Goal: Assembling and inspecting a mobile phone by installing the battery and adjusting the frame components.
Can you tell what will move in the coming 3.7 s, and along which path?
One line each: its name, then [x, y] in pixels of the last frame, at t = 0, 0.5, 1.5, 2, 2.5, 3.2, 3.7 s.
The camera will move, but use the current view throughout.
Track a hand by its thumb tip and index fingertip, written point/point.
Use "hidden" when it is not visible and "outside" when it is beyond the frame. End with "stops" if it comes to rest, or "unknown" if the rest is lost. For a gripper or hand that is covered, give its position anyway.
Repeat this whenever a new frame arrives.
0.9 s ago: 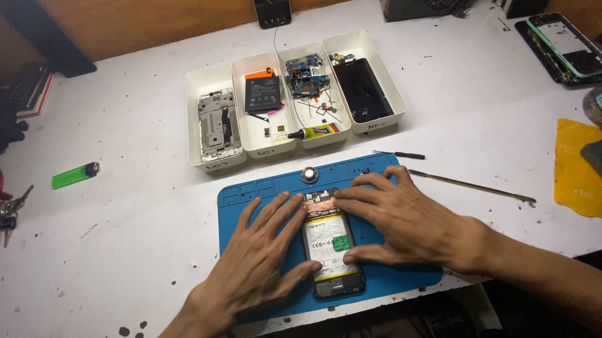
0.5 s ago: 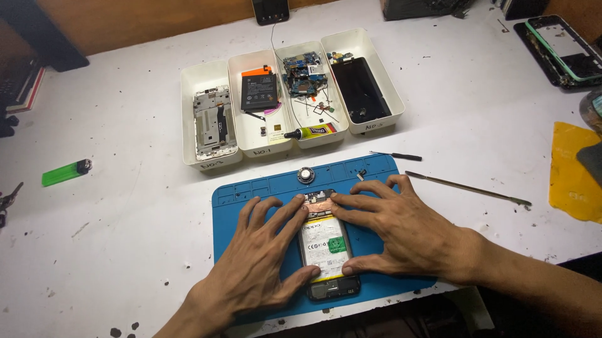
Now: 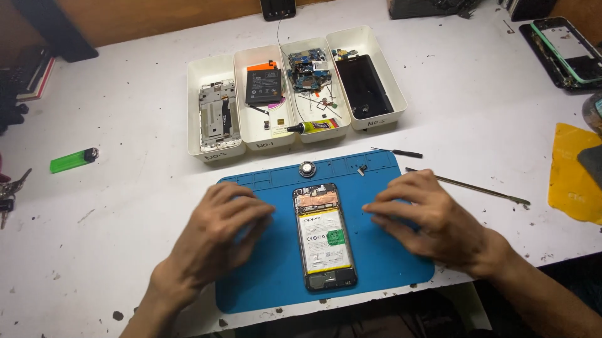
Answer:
opened smartphone with exposed battery: [324, 238] [324, 238] [324, 238] [324, 238] [321, 235] [304, 236] [318, 241]
left hand: [269, 223]/[275, 210] [273, 268]/[310, 241] [288, 247]/[302, 206] [298, 264]/[308, 248] [295, 264]/[310, 248] [316, 219]/[299, 235] [302, 227]/[303, 240]
right hand: [378, 227]/[367, 209] [365, 274]/[346, 242] [364, 253]/[358, 214] [361, 270]/[347, 235] [356, 278]/[343, 234] [332, 292]/[313, 239] [343, 238]/[335, 204]

